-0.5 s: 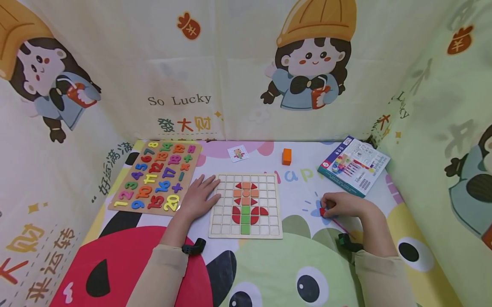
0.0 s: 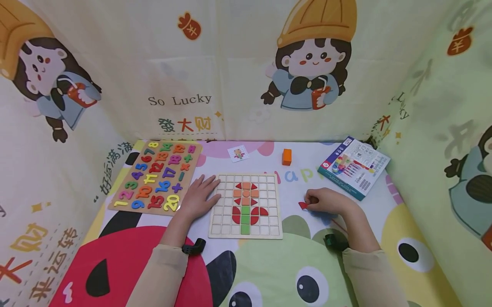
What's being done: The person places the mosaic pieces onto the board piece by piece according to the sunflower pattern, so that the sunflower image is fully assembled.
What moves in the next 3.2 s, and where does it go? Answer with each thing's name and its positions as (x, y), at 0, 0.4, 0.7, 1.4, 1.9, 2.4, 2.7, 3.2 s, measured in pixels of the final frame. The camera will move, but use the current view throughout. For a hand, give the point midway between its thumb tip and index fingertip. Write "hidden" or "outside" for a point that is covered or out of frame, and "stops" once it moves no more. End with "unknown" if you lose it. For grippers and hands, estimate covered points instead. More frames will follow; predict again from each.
small red mosaic piece: (303, 206) (289, 199) (290, 197) (291, 195) (294, 197) (274, 196) (252, 198) (229, 206)
right hand: (309, 209) (288, 200) (288, 201) (290, 198) (296, 199) (277, 198) (254, 202) (231, 209)

